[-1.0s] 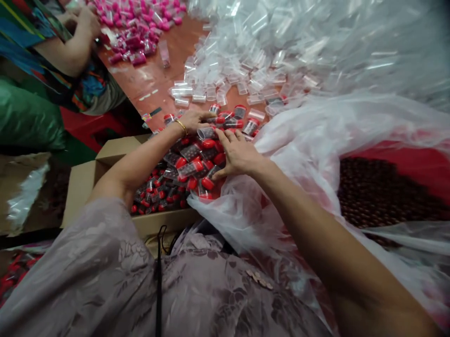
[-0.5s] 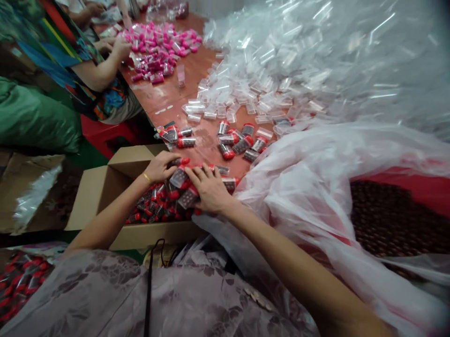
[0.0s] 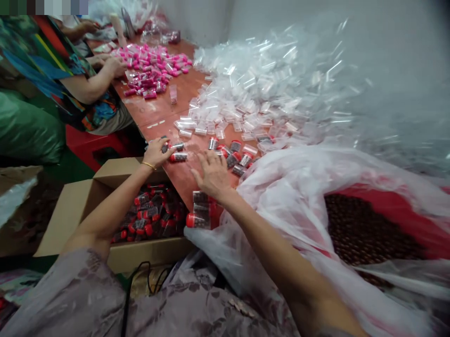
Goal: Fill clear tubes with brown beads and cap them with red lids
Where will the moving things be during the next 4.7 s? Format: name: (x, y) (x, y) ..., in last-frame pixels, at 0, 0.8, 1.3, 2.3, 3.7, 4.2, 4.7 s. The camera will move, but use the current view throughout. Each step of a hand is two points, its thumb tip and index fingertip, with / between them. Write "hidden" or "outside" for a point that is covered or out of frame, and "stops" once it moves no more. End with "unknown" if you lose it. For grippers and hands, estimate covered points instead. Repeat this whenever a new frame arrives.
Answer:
small bunch of red-capped filled tubes: (172, 151) (177, 168) hidden hidden hidden hidden hidden
handful of empty clear tubes: hidden hidden hidden hidden (326, 137) (362, 140) outside
left hand: (174, 149)/(170, 141) (173, 182)/(174, 177) (178, 217)/(181, 201) (173, 173)/(174, 164) (307, 143)/(286, 142) (381, 137)/(359, 128) outside
right hand: (192, 170)/(197, 155) (175, 174)/(181, 165) (219, 156)/(232, 151) (188, 203)/(186, 194) (355, 137)/(358, 144) unknown

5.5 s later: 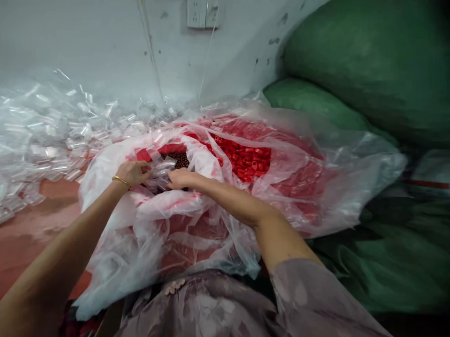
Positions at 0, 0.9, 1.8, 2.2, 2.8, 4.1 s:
red lid: hidden hidden (212, 158) (195, 160) (192, 158) (174, 159)
left hand: (153, 172)/(150, 171) (169, 194)/(170, 194) (171, 184)/(172, 187) (190, 179)/(189, 180) (175, 167)/(176, 162) (177, 170)/(176, 168)

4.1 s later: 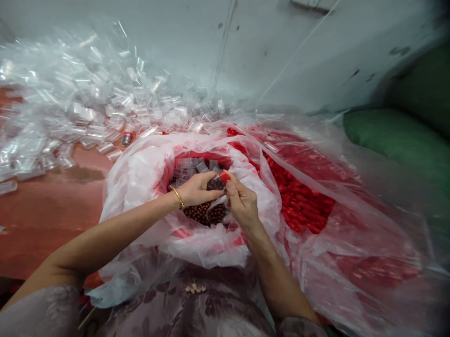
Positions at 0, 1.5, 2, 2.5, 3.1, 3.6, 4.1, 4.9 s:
clear plastic tube: (215, 183) (216, 197) hidden hidden hidden hidden hidden hidden
red lid: (224, 177) (222, 197) hidden hidden hidden hidden hidden hidden
red lid: hidden hidden hidden (296, 188) (242, 184) (243, 184) (247, 182) (246, 172)
left hand: (224, 193)/(221, 187) (223, 204)/(217, 196) unknown
right hand: (228, 183)/(221, 171) (230, 168)/(210, 156) (295, 215)/(293, 208) (287, 190)/(286, 184) (238, 185)/(231, 185) (239, 186)/(230, 186) (248, 185)/(239, 179) (240, 177)/(241, 179)

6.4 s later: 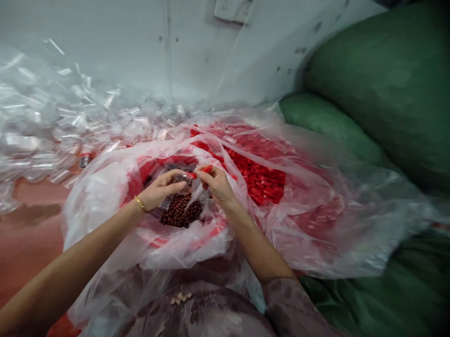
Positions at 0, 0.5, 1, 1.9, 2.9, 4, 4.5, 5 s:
clear plastic tube: (181, 178) (184, 181) (180, 184) (180, 200) (173, 180) (177, 192) (175, 186) (183, 200)
red lid: (206, 169) (199, 170) (187, 180) (183, 200) (175, 176) hidden hidden (186, 198)
left hand: (190, 184)/(191, 180) (194, 188)/(191, 186) (192, 188)/(186, 189) (184, 203)/(183, 199) (183, 188)/(182, 184) (185, 204)/(182, 199) (189, 215)/(183, 209) (194, 209)/(187, 204)
right hand: (195, 171)/(197, 174) (204, 176)/(194, 168) (196, 191)/(184, 174) (192, 208)/(179, 190) (183, 186)/(173, 169) unknown

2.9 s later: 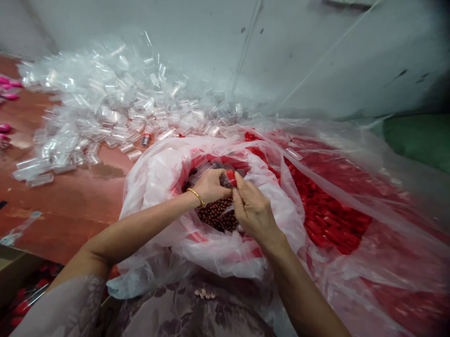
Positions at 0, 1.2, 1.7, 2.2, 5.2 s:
clear plastic tube: (224, 180) (222, 193) (223, 186) (228, 203) hidden
red lid: (231, 177) hidden hidden (233, 202) hidden
left hand: (232, 191)/(230, 186) (228, 208)/(223, 201) (230, 220)/(224, 212) (238, 217)/(229, 208) (199, 186)/(200, 188)

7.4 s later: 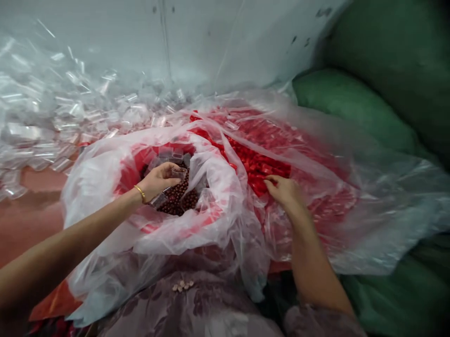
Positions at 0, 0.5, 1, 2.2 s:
clear plastic tube: (179, 174) (172, 170) (169, 169) (171, 181)
red lid: hidden hidden (249, 155) (174, 170)
left hand: (185, 182)/(180, 172) (178, 177)/(178, 169) (179, 172)/(174, 171) (180, 186)/(179, 182)
right hand: (265, 180)/(265, 178) (239, 167)/(243, 168) (250, 143)/(246, 148) (176, 169)/(169, 166)

